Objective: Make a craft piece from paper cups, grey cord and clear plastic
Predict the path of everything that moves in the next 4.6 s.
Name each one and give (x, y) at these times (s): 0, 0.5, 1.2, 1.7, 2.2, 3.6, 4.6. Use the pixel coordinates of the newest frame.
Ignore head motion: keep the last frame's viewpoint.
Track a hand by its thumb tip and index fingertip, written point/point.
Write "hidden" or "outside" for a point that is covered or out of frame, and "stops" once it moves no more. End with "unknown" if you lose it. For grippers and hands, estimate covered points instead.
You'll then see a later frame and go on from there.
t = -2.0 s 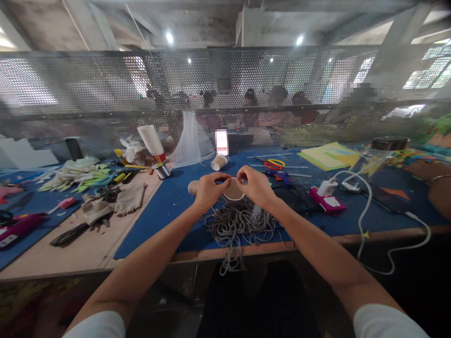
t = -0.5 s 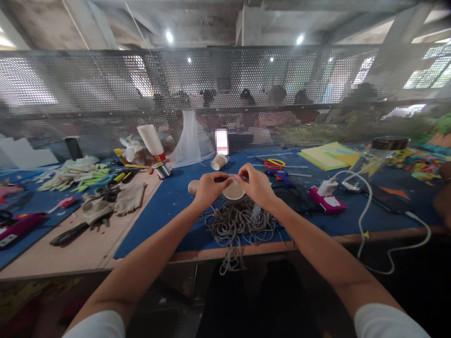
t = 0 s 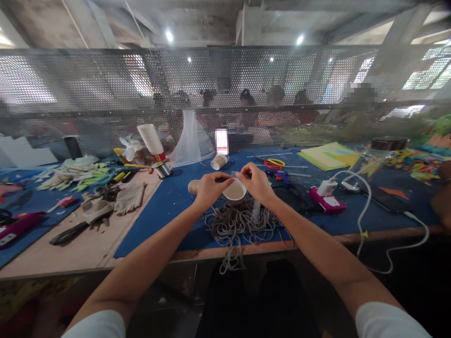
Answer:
paper cup wrapped in grey cord: (234, 191) (234, 191) (233, 190) (236, 184) (235, 178) (235, 179) (237, 182)
left hand: (233, 179)/(233, 180) (232, 180)/(233, 180) (230, 177)/(230, 178) (232, 173)/(236, 171) (244, 193)/(236, 167) (243, 195)/(238, 165) (246, 197)/(239, 170)
right hand: (237, 174)/(243, 175) (239, 174)/(243, 172) (236, 180)/(232, 173) (240, 172)/(239, 172) (244, 165)/(242, 166) (244, 164)/(240, 166) (240, 171)/(241, 170)

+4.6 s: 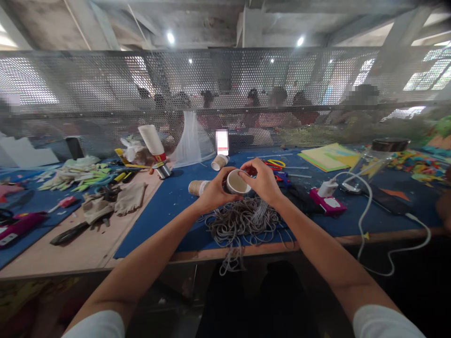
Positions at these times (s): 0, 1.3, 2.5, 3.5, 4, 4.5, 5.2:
paper cup wrapped in grey cord: (237, 183) (236, 182) (219, 176) (219, 176) (221, 181) (221, 180) (213, 176)
clear plastic strip: (261, 211) (262, 211) (257, 201) stops
blue hot glue gun: (282, 176) (282, 176) (282, 176) (266, 149) (266, 155) (265, 156) (255, 166)
left hand: (246, 198)/(239, 171) (244, 199)/(239, 170) (228, 186)/(217, 168) (228, 189)/(217, 166) (231, 192)/(220, 171) (231, 192)/(218, 170) (227, 187)/(211, 164)
right hand: (240, 172)/(241, 171) (242, 172)/(242, 172) (271, 164)/(270, 163) (270, 160)/(271, 156) (263, 161)/(265, 164) (260, 163)/(259, 164) (247, 175)/(247, 175)

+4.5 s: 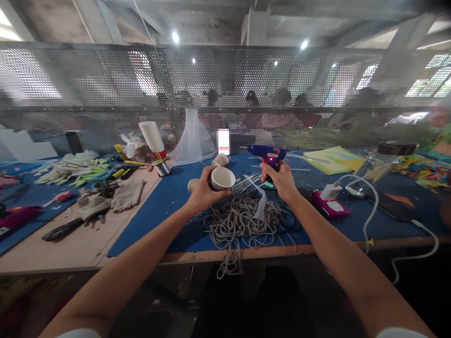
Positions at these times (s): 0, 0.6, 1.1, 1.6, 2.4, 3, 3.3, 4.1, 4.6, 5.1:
paper cup wrapped in grey cord: (222, 179) (214, 175) (215, 176) (216, 177) (218, 178) (220, 178) (221, 178) (222, 177) (222, 175) (220, 174)
blue hot glue gun: (269, 155) (259, 166) (256, 170) (252, 174) (243, 185) (244, 183) (245, 182) (245, 181) (247, 180) (249, 179)
left hand: (232, 192)/(219, 169) (228, 186)/(212, 163) unknown
right hand: (262, 163)/(262, 164) (249, 175)/(248, 175) (246, 178)/(246, 176) (243, 183)/(246, 181) (245, 191)/(242, 184) (247, 191)/(244, 185) (248, 188)/(246, 183) (250, 185)/(248, 184) (252, 184)/(251, 182) (251, 183)/(251, 182)

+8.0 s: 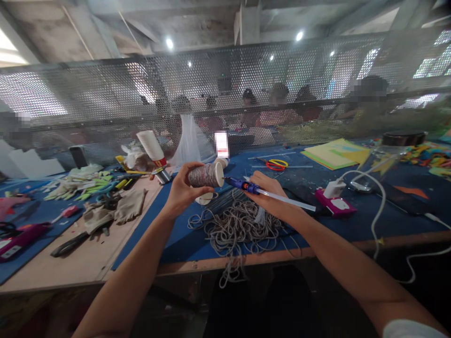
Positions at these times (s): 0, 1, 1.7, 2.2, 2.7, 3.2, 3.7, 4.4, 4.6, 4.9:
paper cup wrapped in grey cord: (206, 176) (208, 176) (207, 176) (206, 176) (209, 173) (212, 177) (217, 180) (213, 178) (214, 179) (217, 182)
blue hot glue gun: (245, 185) (246, 184) (246, 184) (247, 183) (253, 172) (272, 161) (252, 173) (281, 170) (282, 171) (281, 175)
left hand: (214, 187)/(203, 166) (216, 189)/(205, 168) (215, 189)/(204, 167) (214, 189)/(203, 166) (216, 187)/(201, 167) (222, 192)/(207, 168) (224, 194)/(212, 172) (219, 189)/(214, 173) unknown
right hand: (245, 189)/(251, 192) (245, 189)/(252, 191) (244, 189)/(250, 192) (243, 191)/(251, 192) (247, 184)/(251, 187) (265, 162)/(268, 169) (252, 180)/(257, 183) (276, 175)/(278, 179) (277, 173)/(281, 181) (277, 169)/(284, 171)

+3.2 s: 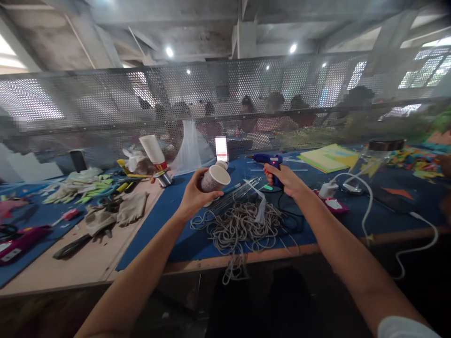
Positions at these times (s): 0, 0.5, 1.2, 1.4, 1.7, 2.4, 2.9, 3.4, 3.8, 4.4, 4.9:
paper cup wrapped in grey cord: (215, 178) (219, 182) (215, 180) (217, 181) (220, 183) (225, 188) (225, 191) (230, 195) (231, 197) stops
clear plastic strip: (261, 205) (261, 205) (261, 205) (261, 205) (261, 205) (257, 196) (253, 199) (252, 199) (260, 200) (260, 206) (262, 209)
blue hot glue gun: (271, 163) (254, 174) (278, 172) (279, 174) (278, 177) stops
right hand: (264, 165)/(267, 172) (252, 181)/(257, 185) (274, 178)/(276, 182) (275, 176)/(279, 184) (275, 172)/(281, 174) (249, 172)/(247, 172) (240, 174)/(241, 176) (240, 177)/(240, 178) (240, 177)/(242, 177) (237, 183)/(237, 183) (236, 186)/(238, 187)

